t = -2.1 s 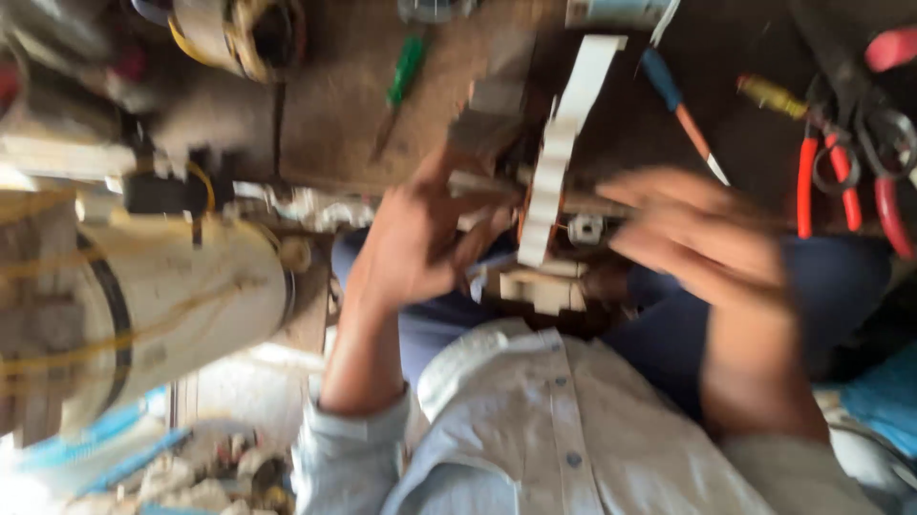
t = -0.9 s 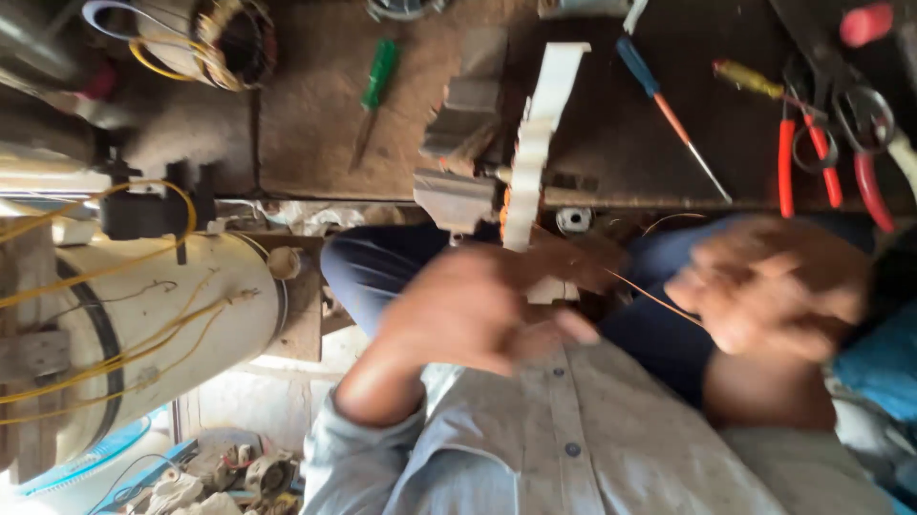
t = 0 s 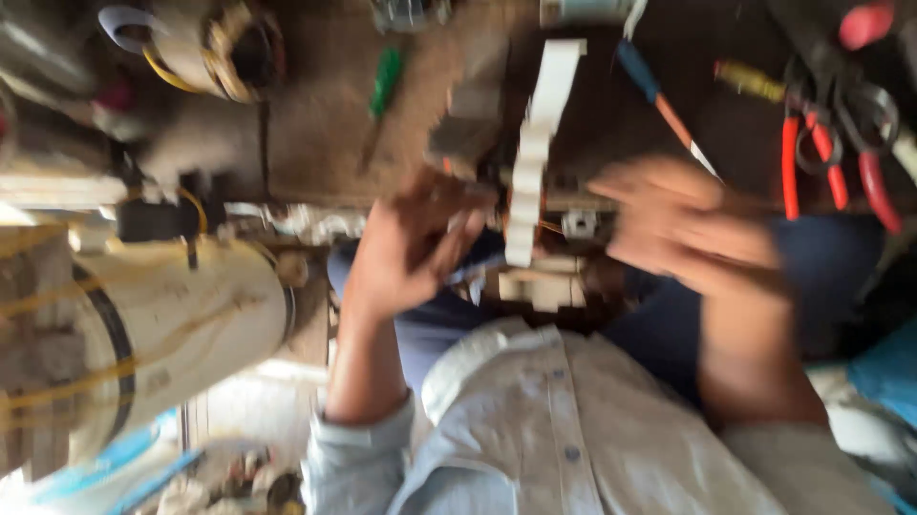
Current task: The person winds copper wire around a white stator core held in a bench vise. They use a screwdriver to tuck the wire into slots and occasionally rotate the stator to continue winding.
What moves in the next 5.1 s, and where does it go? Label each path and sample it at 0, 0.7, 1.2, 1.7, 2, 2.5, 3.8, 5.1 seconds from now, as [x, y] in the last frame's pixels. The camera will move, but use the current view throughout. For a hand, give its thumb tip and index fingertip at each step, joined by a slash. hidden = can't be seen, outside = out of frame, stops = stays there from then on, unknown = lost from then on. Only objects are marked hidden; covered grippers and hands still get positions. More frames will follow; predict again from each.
thin copper wire: [553, 229] [657, 268] [597, 240] [580, 246] [572, 249] [552, 244] [545, 245] [552, 235]
left hand: [471, 223]/[480, 199] [580, 370]/[581, 345] [530, 283]/[540, 244] [479, 232]/[491, 192] [624, 381]/[643, 346] [606, 379]/[650, 332] [465, 221]/[477, 210] [581, 362]/[625, 293]
right hand: [622, 251]/[624, 220] [767, 297]/[718, 282] [738, 280]/[696, 266] [645, 257]/[623, 245] [672, 304]/[650, 300] [691, 305]/[661, 302] [585, 235]/[579, 227] [741, 304]/[699, 303]

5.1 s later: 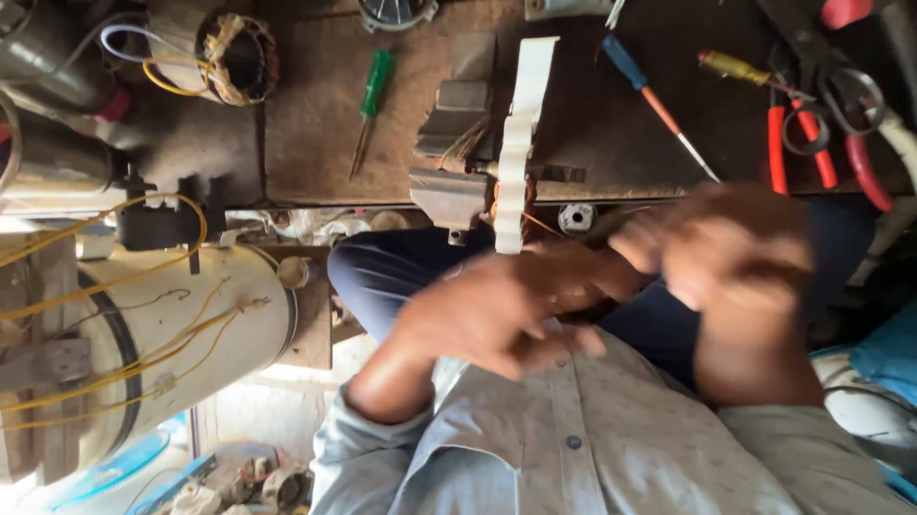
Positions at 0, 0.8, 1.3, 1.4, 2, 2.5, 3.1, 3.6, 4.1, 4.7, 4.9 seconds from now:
white stator core with copper coils: [512, 183] [512, 183] [512, 183] [512, 183] [512, 183] [512, 183] [512, 183] [512, 183] [512, 183] [547, 161] [513, 169]
thin copper wire: [545, 226] [549, 227] [552, 228] [552, 228] [604, 240] [579, 228] [595, 230] [552, 219] hidden hidden hidden
left hand: [574, 350]/[616, 281] [451, 213]/[453, 204] [483, 214]/[478, 219] [458, 211]/[466, 197] [469, 226]/[485, 219] [458, 199]/[474, 182] [480, 202]/[482, 157] [462, 219]/[465, 201] [492, 204]/[493, 195] [508, 225]/[513, 200] [527, 262]/[524, 233]
right hand: [733, 289]/[691, 289] [564, 224]/[560, 215] [573, 239]/[563, 223] [598, 219]/[575, 199] [618, 256]/[604, 254] [602, 247]/[607, 237] [712, 281]/[692, 272] [601, 235]/[596, 230] [624, 235]/[615, 218] [649, 222]/[647, 209] [755, 260]/[745, 244]

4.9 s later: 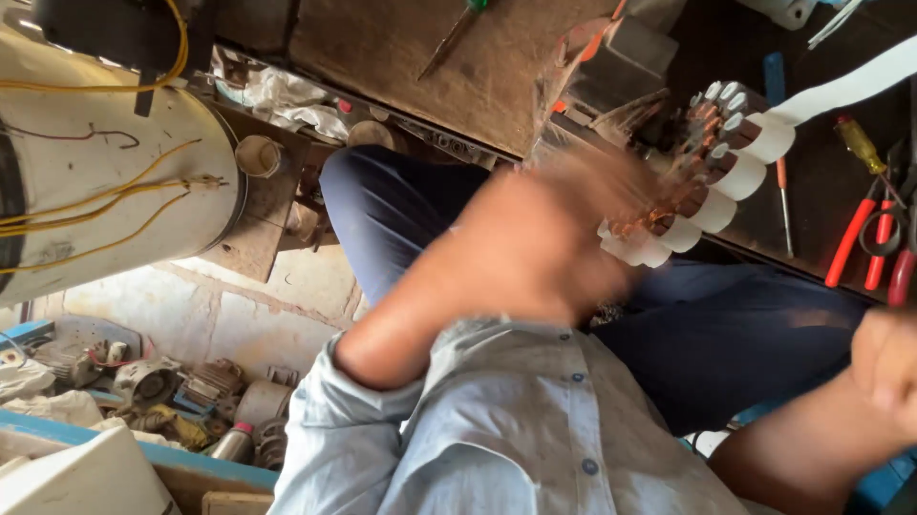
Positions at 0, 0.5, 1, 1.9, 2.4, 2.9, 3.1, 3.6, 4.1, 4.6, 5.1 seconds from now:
yellow tester screwdriver: [863, 150] [863, 150] [863, 150] [865, 122] [867, 96] [851, 95] [824, 97] [816, 104] [786, 115] [817, 107] [832, 180]
left hand: [664, 286]/[671, 252] [650, 209]/[666, 177] [665, 215]/[684, 183] [654, 253]/[670, 188] [657, 271]/[677, 187] [659, 272]/[679, 187] [652, 270]/[678, 187] [655, 272]/[674, 189] [652, 271]/[676, 190] [659, 277]/[680, 191] [658, 276]/[685, 192]
right hand: [848, 355]/[843, 337] [729, 244]/[723, 240] [820, 247]/[808, 242] outside [852, 119]/[801, 122] [794, 169]/[779, 163] [769, 166]/[764, 158] [745, 193]/[747, 182] [737, 183]/[738, 179] [774, 171]/[761, 161] [781, 199]/[781, 175]

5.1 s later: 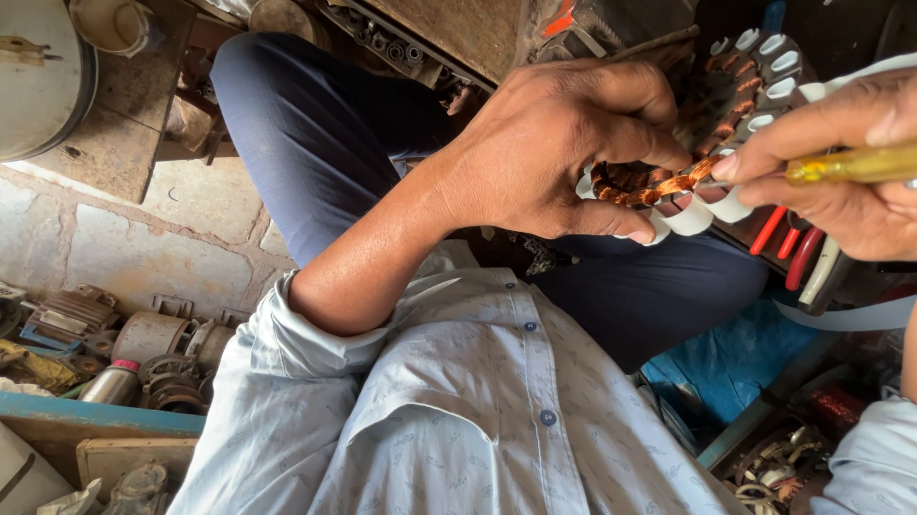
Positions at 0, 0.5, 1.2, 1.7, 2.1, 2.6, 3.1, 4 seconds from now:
white stator core with copper coils: [702, 143] [704, 142] [704, 112] [688, 176] [728, 144] [696, 161] [746, 165] [746, 165]
yellow tester screwdriver: [838, 167] [833, 148] [657, 165] [683, 77] [696, 95] [708, 111] [760, 130] [760, 130]
left hand: [638, 248]/[688, 159] [637, 243]/[687, 157] [635, 253]/[659, 162] [631, 247]/[665, 164] [646, 214]/[688, 148] [620, 170]/[644, 137] [651, 243]/[670, 203] [707, 396]/[756, 360]
right hand: [768, 176]/[775, 150] [752, 163]/[754, 140] [701, 217]/[686, 163] [681, 131]/[687, 42] [807, 195]/[851, 153] [712, 143]/[738, 132] [703, 276]/[697, 270] [750, 398]/[748, 383]

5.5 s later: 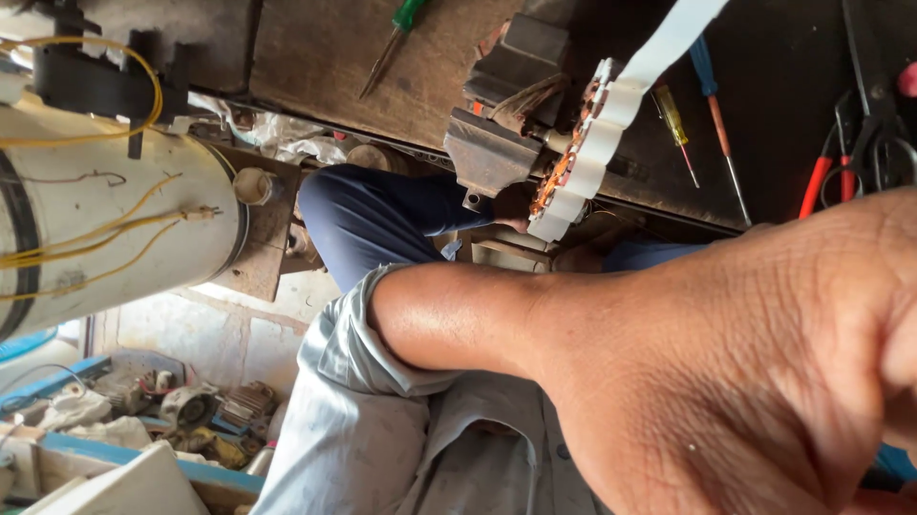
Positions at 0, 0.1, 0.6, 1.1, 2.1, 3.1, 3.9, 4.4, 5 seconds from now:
thin copper wire: hidden hidden [627, 219] hidden hidden hidden [609, 220] [704, 306] [611, 232]
left hand: [900, 481]/outside [890, 475]/[914, 433] [747, 421]/[766, 381] [621, 198]/[628, 160] [537, 169]/[530, 160] [542, 180]/[534, 168] [741, 380]/[796, 308] [634, 329]/[618, 288] [634, 365]/[675, 341]
right hand: [760, 378]/[747, 370] [784, 401]/[773, 393] [771, 385]/[766, 378] unknown

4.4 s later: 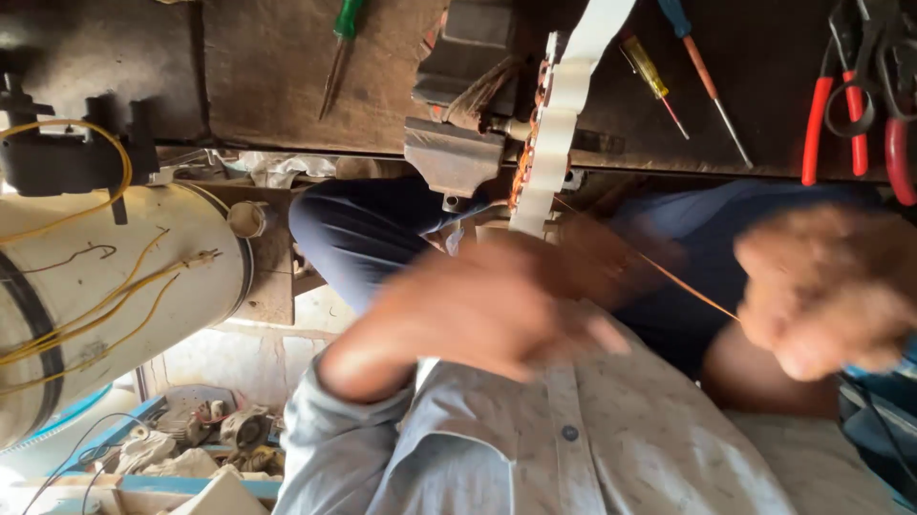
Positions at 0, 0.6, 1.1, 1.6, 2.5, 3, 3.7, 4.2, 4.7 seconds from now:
thin copper wire: [681, 283] [580, 218] [578, 209] [666, 268] [612, 203] hidden hidden hidden hidden
left hand: [604, 325]/[587, 282] [605, 365]/[642, 336] [631, 375]/[638, 310] [611, 338]/[608, 296] [477, 193]/[481, 172] [477, 183]/[480, 161] [517, 239]/[553, 165] [507, 208]/[504, 160] [485, 198]/[481, 168]
right hand: [806, 340]/[772, 329] [737, 314]/[709, 305] [770, 333]/[739, 320] [760, 324]/[724, 309] [650, 229]/[638, 217] [643, 226]/[637, 203] [788, 285]/[778, 260] [718, 211]/[720, 197] [620, 212]/[615, 201]

